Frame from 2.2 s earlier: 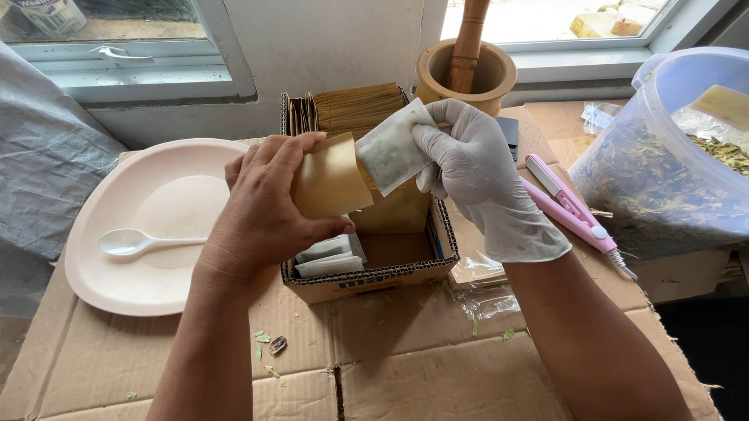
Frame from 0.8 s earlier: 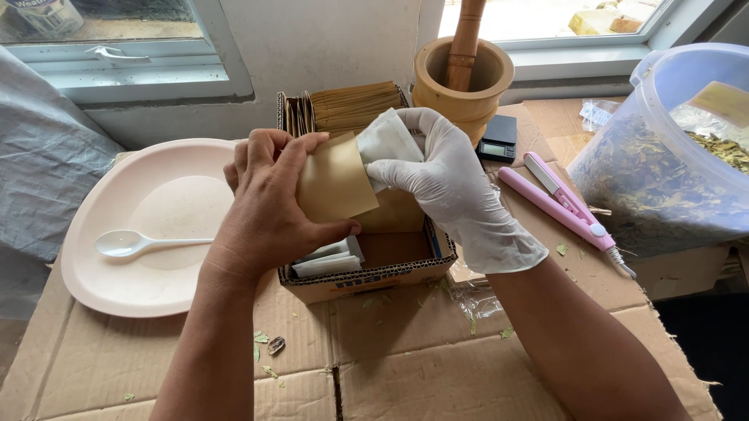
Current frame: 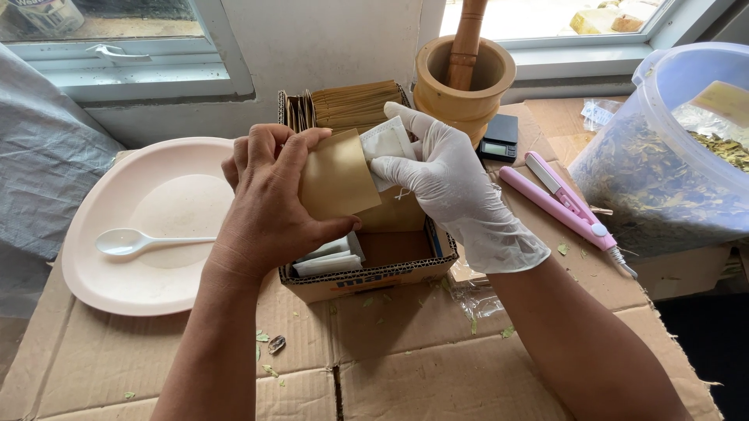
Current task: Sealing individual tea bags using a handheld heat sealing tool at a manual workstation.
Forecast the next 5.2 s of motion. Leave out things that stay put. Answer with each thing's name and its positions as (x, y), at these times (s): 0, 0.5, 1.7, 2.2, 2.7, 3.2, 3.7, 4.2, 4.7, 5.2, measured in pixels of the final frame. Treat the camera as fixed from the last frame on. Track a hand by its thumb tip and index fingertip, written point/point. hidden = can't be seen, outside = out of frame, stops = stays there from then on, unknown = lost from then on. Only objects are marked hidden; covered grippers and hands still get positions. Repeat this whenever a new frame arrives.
brown paper pouch: (334, 177) (331, 175) (334, 177) (335, 176) (337, 175) (338, 176) (337, 175) (336, 174) (323, 163) (335, 176)
left hand: (354, 229)/(327, 136) (350, 223)/(323, 133) (357, 225)/(332, 130) (358, 226)/(333, 131) (358, 228)/(334, 133) (365, 226)/(338, 132) (364, 225)/(333, 131) (365, 225)/(331, 128) (348, 213)/(306, 123) (353, 228)/(331, 131)
right hand: (374, 162)/(390, 106) (379, 157)/(385, 112) (360, 177)/(380, 111) (358, 180)/(390, 101) (363, 177)/(393, 95) (356, 181)/(372, 109) (356, 177)/(378, 104) (358, 175)/(385, 100) (371, 173)/(396, 96) (375, 156)/(386, 109)

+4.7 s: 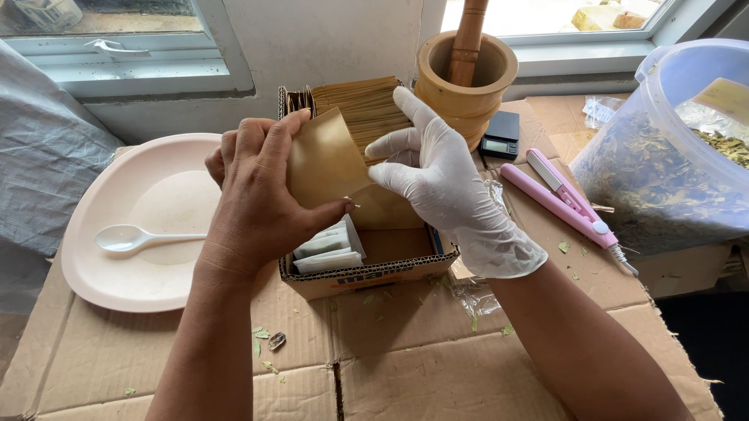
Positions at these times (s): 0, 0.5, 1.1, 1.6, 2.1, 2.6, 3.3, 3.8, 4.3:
brown paper pouch: (323, 160) (336, 173) (334, 172) (323, 161) (324, 164) (336, 170) (333, 149) (363, 154) (380, 175)
left hand: (348, 210)/(306, 119) (354, 226)/(331, 128) (353, 225)/(327, 125) (346, 210)/(311, 120) (346, 214)/(313, 120) (359, 217)/(332, 125) (369, 194)/(308, 108) (340, 170)/(332, 111) (351, 197)/(329, 115)
right hand: (372, 170)/(397, 92) (376, 153)/(387, 106) (382, 175)/(380, 91) (373, 177)/(372, 124) (374, 162)/(381, 96) (360, 202)/(364, 101) (365, 158)/(391, 91) (395, 128)/(432, 57) (399, 139)/(413, 67)

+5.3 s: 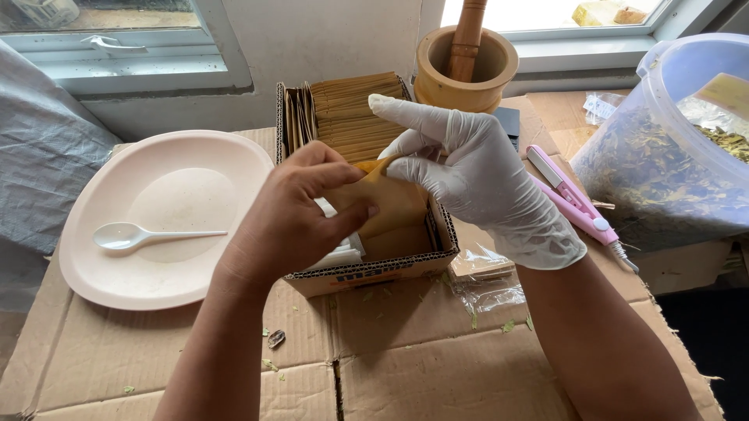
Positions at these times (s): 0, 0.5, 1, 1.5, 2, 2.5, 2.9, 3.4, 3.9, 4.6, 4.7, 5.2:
brown paper pouch: (377, 194) (379, 194) (387, 202) (383, 188) (383, 198) (380, 202) (381, 202) (383, 195) (394, 176) stops
pink handheld heat sealer: (568, 198) (568, 198) (568, 198) (568, 198) (568, 198) (568, 198) (568, 198) (568, 198) (568, 198) (568, 198) (566, 176) (547, 192)
left hand: (373, 207)/(371, 185) (372, 198)/(371, 175) (379, 210)/(348, 225) (343, 180)/(330, 155) (362, 196)/(367, 169) (370, 201)/(370, 171) (373, 209)/(363, 186) (365, 195)/(353, 162) (447, 208)/(430, 125) (547, 240)/(539, 143) (542, 238)/(537, 150) (543, 241)/(528, 172)
right hand: (389, 166)/(377, 103) (388, 164)/(374, 100) (384, 173)/(367, 112) (396, 161)/(384, 111) (407, 186)/(377, 139) (415, 183)/(369, 145) (414, 183)/(367, 143) (402, 176)/(382, 125) (448, 183)/(436, 126) (549, 184)/(557, 134) (550, 181)/(560, 136) (541, 216)/(554, 175)

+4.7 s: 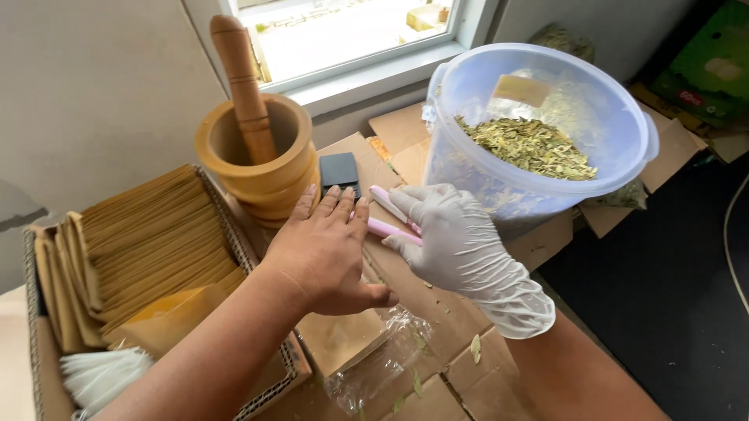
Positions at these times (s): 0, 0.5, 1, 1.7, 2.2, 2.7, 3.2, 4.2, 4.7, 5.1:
brown paper pouch: (173, 318) (173, 318) (173, 318) (173, 318) (185, 354) (181, 356) (176, 359) (164, 373) (168, 381) (165, 388)
pink handheld heat sealer: (400, 222) (405, 225) (408, 207) (300, 238) (215, 283) (221, 283) (215, 296) (196, 305) (186, 318) (184, 325)
left hand: (400, 295)/(370, 199) (403, 297)/(374, 219) (405, 308)/(375, 214) (194, 359)/(146, 308) (162, 345)/(144, 327) (158, 345)/(156, 341) (151, 349)/(149, 350) (157, 357)/(87, 308) (165, 347)/(133, 299) (164, 348)/(135, 304)
right hand: (386, 234)/(380, 185) (406, 253)/(405, 207) (411, 228)/(417, 203) (299, 271)/(289, 237) (212, 310)/(183, 261) (223, 304)/(188, 254) (217, 317)/(179, 273) (197, 308)/(159, 269) (188, 323)/(132, 301) (191, 331)/(132, 316)

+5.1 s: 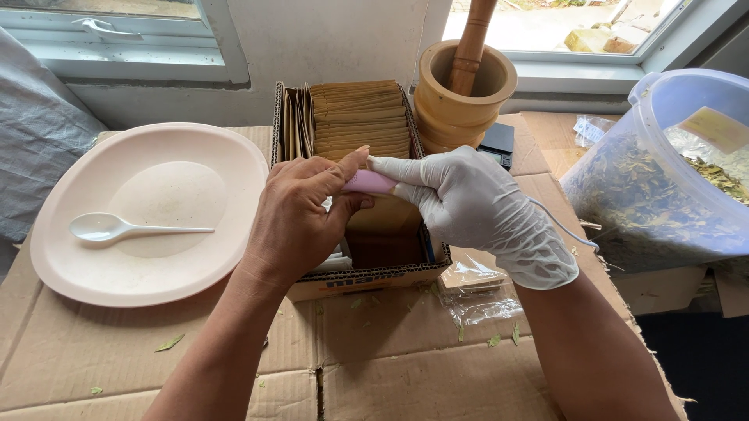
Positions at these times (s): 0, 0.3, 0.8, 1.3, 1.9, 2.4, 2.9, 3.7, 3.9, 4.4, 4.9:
brown paper pouch: (383, 214) (384, 214) (373, 213) (389, 217) (379, 210) (378, 210) (370, 189) (372, 186) (371, 186) (365, 188) (372, 191)
pink handheld heat sealer: (392, 184) (392, 183) (388, 192) (396, 197) (396, 176) (395, 176) (399, 154) (402, 154) (398, 154) (388, 171) (396, 165)
left hand: (362, 197)/(367, 153) (351, 195)/(368, 154) (396, 206)/(352, 190) (358, 218)/(378, 182) (376, 203)/(361, 164) (354, 187)/(350, 167) (362, 192)/(339, 200) (352, 185)/(343, 192) (387, 191)/(338, 126) (399, 184)/(360, 134) (364, 186)/(338, 117)
right hand: (400, 189)/(368, 159) (401, 187)/(372, 158) (394, 194)/(363, 166) (411, 198)/(377, 174) (401, 181)/(376, 152) (399, 180)/(377, 150) (412, 160)/(388, 124) (405, 159)/(384, 128) (402, 162)/(382, 128) (393, 174)/(369, 141) (401, 169)/(381, 137)

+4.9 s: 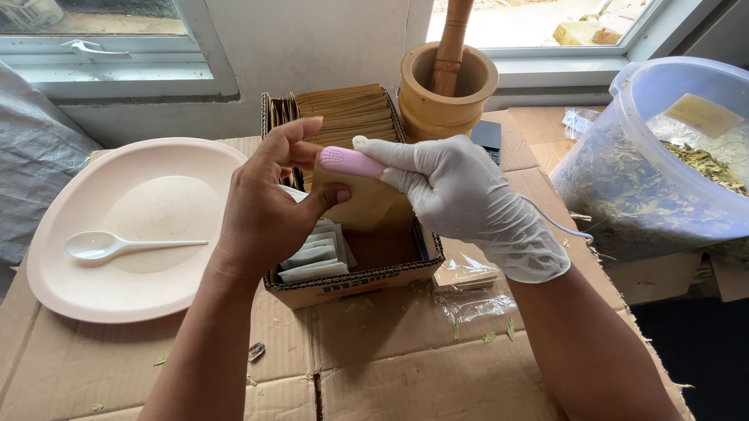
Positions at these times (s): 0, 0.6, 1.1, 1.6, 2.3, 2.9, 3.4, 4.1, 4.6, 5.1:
brown paper pouch: (356, 196) (372, 205) (376, 198) (378, 208) (400, 182) stops
pink handheld heat sealer: (377, 170) (390, 174) (450, 141) (437, 161) (486, 163) (557, 178) (548, 190) (558, 191) (553, 201) (547, 214)
left hand: (348, 192)/(318, 126) (357, 200)/(338, 152) (351, 204)/(338, 159) (344, 214)/(342, 175) (430, 171)/(420, 114) (501, 177)/(500, 165) (505, 196)/(502, 178) (503, 203)/(508, 178) (446, 176)/(445, 148) (342, 206)/(329, 147)
right hand: (382, 173)/(361, 143) (401, 175)/(370, 146) (446, 158)/(437, 87) (427, 186)/(423, 111) (457, 201)/(468, 115) (526, 203)/(543, 150) (528, 204)/(539, 169) (537, 190)/(554, 162) (471, 177)/(469, 131) (364, 195)/(353, 138)

